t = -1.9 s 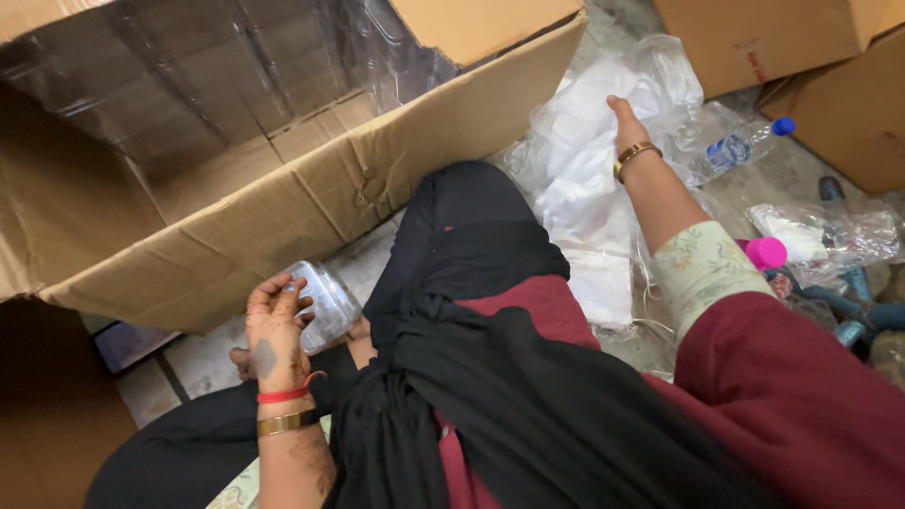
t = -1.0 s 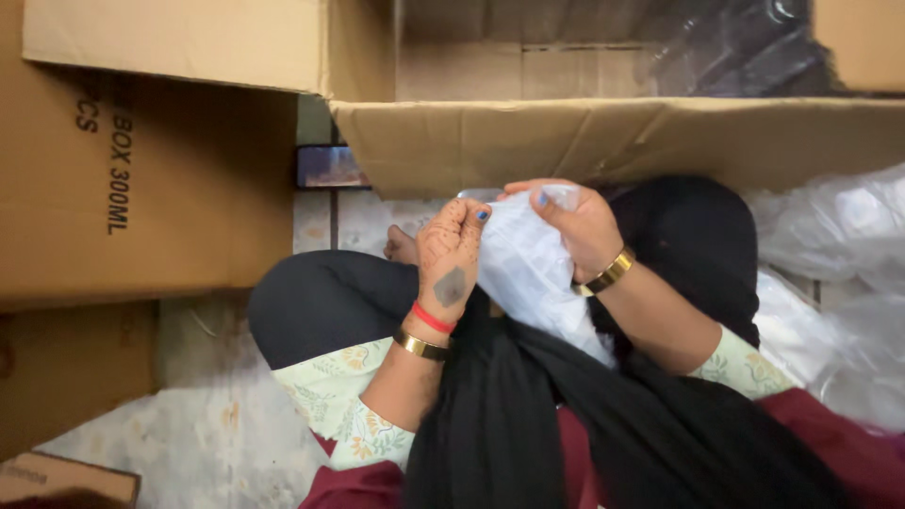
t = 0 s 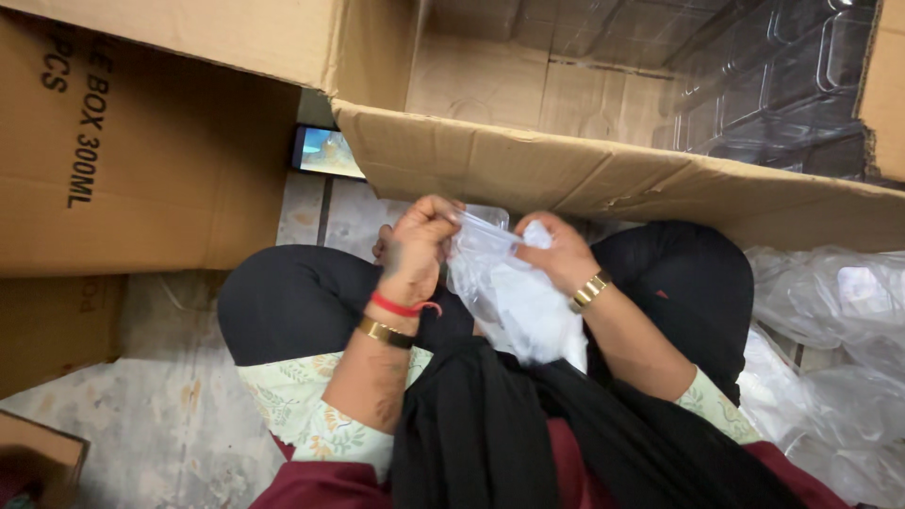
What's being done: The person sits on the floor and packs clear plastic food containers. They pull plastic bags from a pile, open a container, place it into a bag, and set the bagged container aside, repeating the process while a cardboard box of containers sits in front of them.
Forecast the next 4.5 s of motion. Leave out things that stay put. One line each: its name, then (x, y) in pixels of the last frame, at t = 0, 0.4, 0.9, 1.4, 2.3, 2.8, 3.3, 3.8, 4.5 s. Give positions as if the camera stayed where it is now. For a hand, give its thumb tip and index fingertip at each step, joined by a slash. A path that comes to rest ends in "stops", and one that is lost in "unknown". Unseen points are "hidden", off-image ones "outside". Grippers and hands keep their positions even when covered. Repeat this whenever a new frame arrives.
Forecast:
thin translucent plastic bag: (516, 290) (498, 256) (505, 248) (504, 253) (794, 354) hidden hidden hidden hidden
clear plastic container: (482, 226) (471, 251) (482, 242) (498, 270) (799, 351) hidden hidden hidden hidden
thin translucent plastic bag: hidden hidden hidden hidden hidden (765, 380) (547, 276) (537, 274) (523, 274)
left hand: (449, 222)/(451, 219) (451, 210)/(448, 200) (454, 211)/(464, 193) (453, 186)/(456, 184) (409, 172)/(392, 153) (454, 176)/(443, 153) (513, 225)/(507, 213) (502, 225)/(494, 217) (446, 194)/(452, 197)
right hand: (515, 252)/(517, 237) (516, 220)/(513, 207) (519, 217)/(513, 200) (525, 216)/(521, 216) (828, 341)/(792, 344) (792, 316)/(793, 323) (557, 197)/(537, 200) (542, 210)/(528, 212) (535, 228)/(524, 240)

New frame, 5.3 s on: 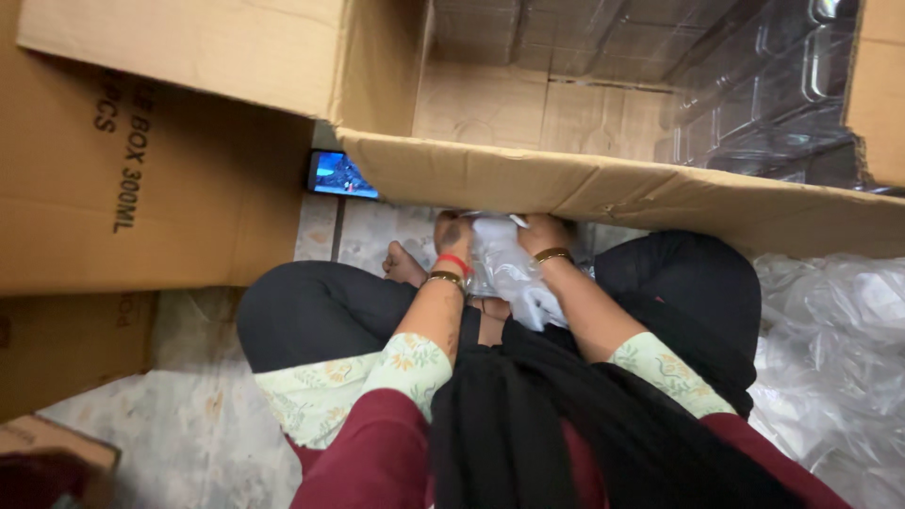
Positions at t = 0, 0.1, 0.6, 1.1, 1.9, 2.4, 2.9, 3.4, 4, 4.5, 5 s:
thin translucent plastic bag: (509, 269) (506, 265) (540, 281) (524, 273) (798, 319) (873, 355) hidden hidden hidden hidden hidden
clear plastic container: (495, 240) (495, 240) (528, 261) (515, 255) (870, 306) hidden hidden hidden hidden hidden hidden
thin translucent plastic bag: hidden hidden hidden hidden hidden hidden (676, 314) (534, 294) (528, 270) (523, 272) (518, 272)
left hand: (467, 204)/(465, 205) (473, 204)/(474, 217) (504, 219)/(517, 202) (488, 205)/(492, 194) (490, 203)/(474, 174) (494, 188)/(484, 168) (504, 216)/(495, 193) (574, 228)/(568, 198) (848, 91)/(865, 69) (847, 77)/(857, 72) outside
right hand: (515, 218)/(513, 210) (516, 213)/(512, 204) (554, 223)/(551, 214) (558, 259)/(560, 247) (883, 348)/(834, 303) (813, 348)/(851, 370) (575, 241)/(577, 211) (460, 262)/(451, 244) (446, 269)/(440, 240) (438, 282)/(440, 277) (445, 280)/(449, 255)

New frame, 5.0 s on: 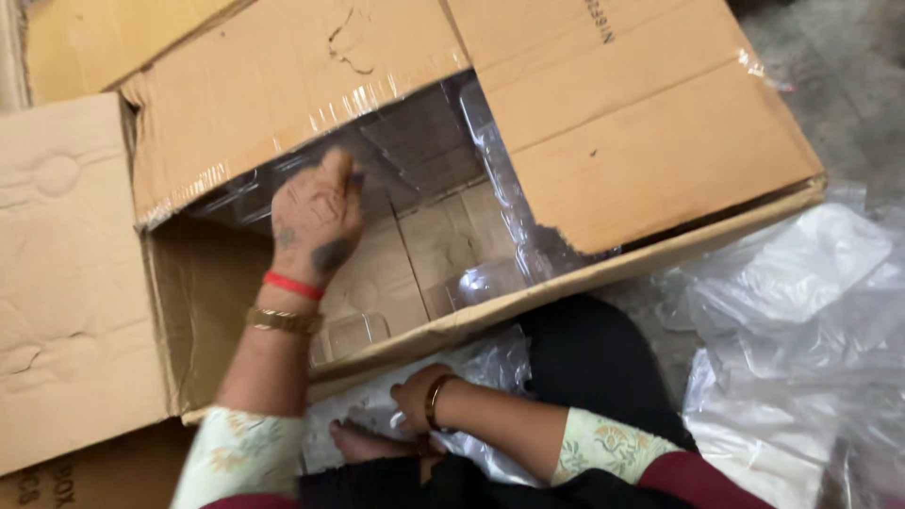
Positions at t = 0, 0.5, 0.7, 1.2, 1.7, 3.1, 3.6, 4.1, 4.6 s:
thin translucent plastic bag: (474, 382) (506, 392) (513, 394) (525, 406) (504, 410) (512, 399) (511, 395) (524, 372) (531, 376)
clear plastic lid: (353, 163) (368, 231) (372, 251) (380, 289) stops
clear plastic container: (484, 283) (484, 283) (484, 283) (500, 284) (405, 229) hidden hidden hidden hidden
clear plastic container: (353, 336) (353, 336) (353, 336) (353, 336) (353, 336) (353, 336) (360, 332) (397, 423) (437, 381)
left hand: (358, 170)/(351, 171) (405, 279)/(413, 277) (436, 288)/(449, 265) (502, 302)/(493, 273) (436, 245)/(421, 169) (350, 271)/(351, 253) (365, 324)/(361, 314) (381, 446)/(395, 395) (434, 377)/(407, 362)
right hand: (403, 430)/(405, 399) (418, 443)/(419, 410) (420, 451)/(421, 419) (424, 453)/(412, 408) (433, 426)/(437, 397) (467, 384)/(470, 377) (465, 386)/(469, 379) (478, 366)/(473, 359) (486, 387)/(477, 366)

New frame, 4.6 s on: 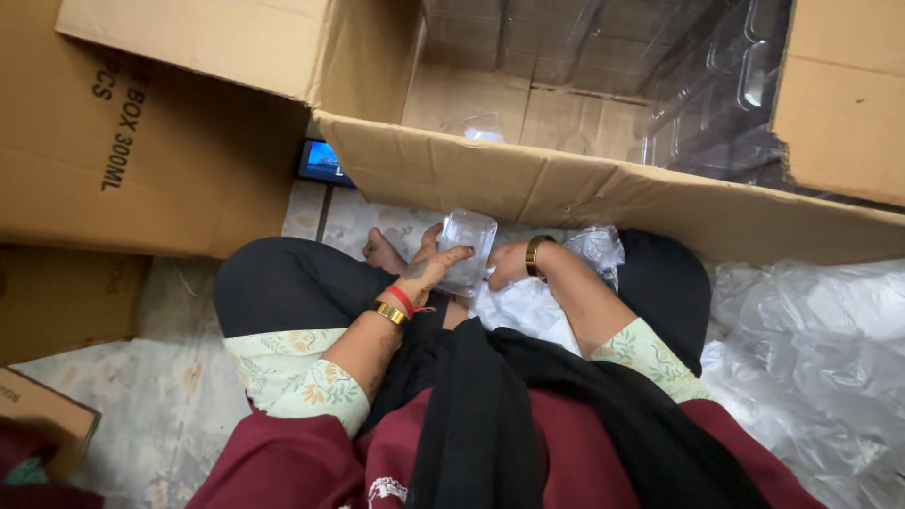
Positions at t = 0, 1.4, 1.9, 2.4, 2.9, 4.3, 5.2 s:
thin translucent plastic bag: (534, 300) (528, 286) (515, 302) (497, 290) hidden (506, 287) (509, 302)
stack of clear plastic containers: hidden hidden hidden hidden (787, 59) (787, 59) (751, 62)
large open cardboard box with flaps: (594, 113) (594, 113) (594, 113) (594, 113) (658, 42) (611, 72) (611, 72)
left hand: (470, 248)/(439, 226) (461, 219)/(461, 209) (446, 208)/(433, 201) (765, 119)/(735, 90) outside (745, 16)/(687, 24) (715, 38)/(694, 30)
right hand: (494, 286)/(489, 268) (486, 227)/(483, 220) (494, 255)/(497, 251) (465, 242)/(461, 227) (460, 257)/(455, 243) (455, 253)/(440, 230) (476, 274)/(470, 274)

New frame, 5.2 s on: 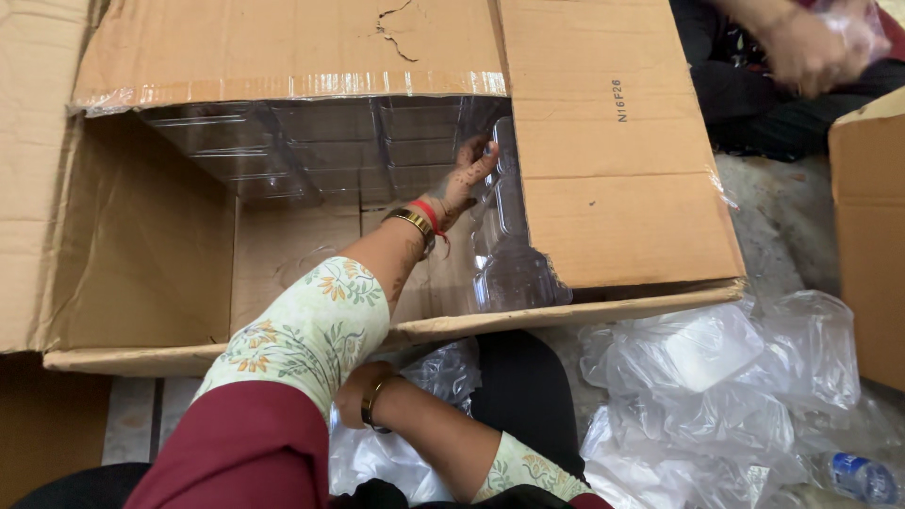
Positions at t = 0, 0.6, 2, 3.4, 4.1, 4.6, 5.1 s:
thin translucent plastic bag: (403, 424) (414, 425) (433, 392) (469, 422) (450, 437) (445, 438) outside
stack of clear plastic containers: (502, 184) (502, 183) (152, 434) (342, 384) (333, 376) (305, 404) (264, 451)
left hand: (492, 149)/(485, 137) (498, 202)/(495, 135) (206, 480)/(154, 407) (361, 450)/(287, 395) (351, 462)/(291, 390) (334, 472)/(259, 398) outside/(347, 507)
right hand: (357, 409)/(356, 406) (363, 412)/(364, 407) (394, 365)/(399, 356) (395, 385)/(388, 359) (388, 381)/(386, 340) (407, 370)/(417, 330) outside/(395, 488)

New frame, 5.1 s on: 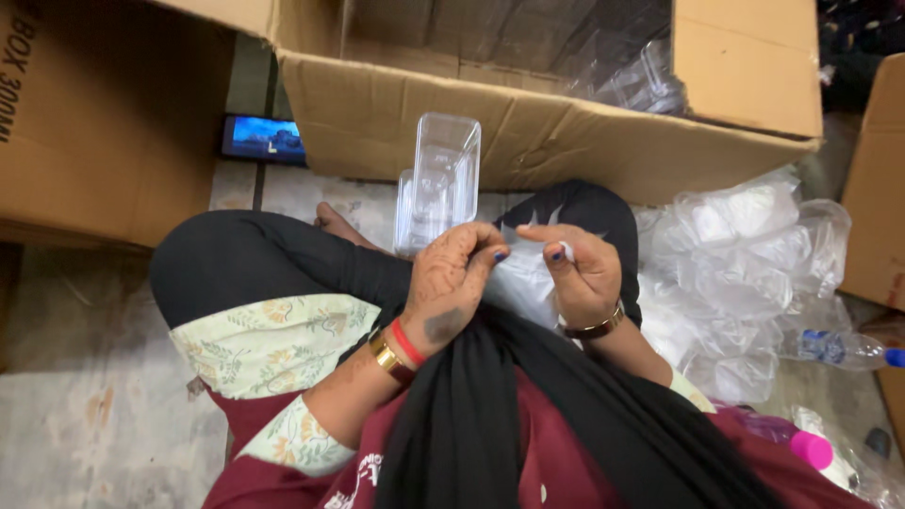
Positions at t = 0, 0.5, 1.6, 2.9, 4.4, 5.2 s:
thin translucent plastic bag: (523, 280) (525, 284) (460, 228) (543, 237) hidden hidden
stack of clear plastic containers: (445, 177) (445, 177) (445, 177) (445, 177) (493, 218) (495, 198)
left hand: (504, 248)/(501, 241) (494, 250)/(494, 251) (413, 159)/(411, 138) (426, 157)/(408, 132) (480, 240)/(470, 195) (486, 217)/(461, 175)
right hand: (548, 251)/(530, 242) (536, 246)/(530, 247) (511, 197)/(507, 141) (578, 234)/(556, 220) (520, 234)/(497, 205) (566, 216)/(544, 191)

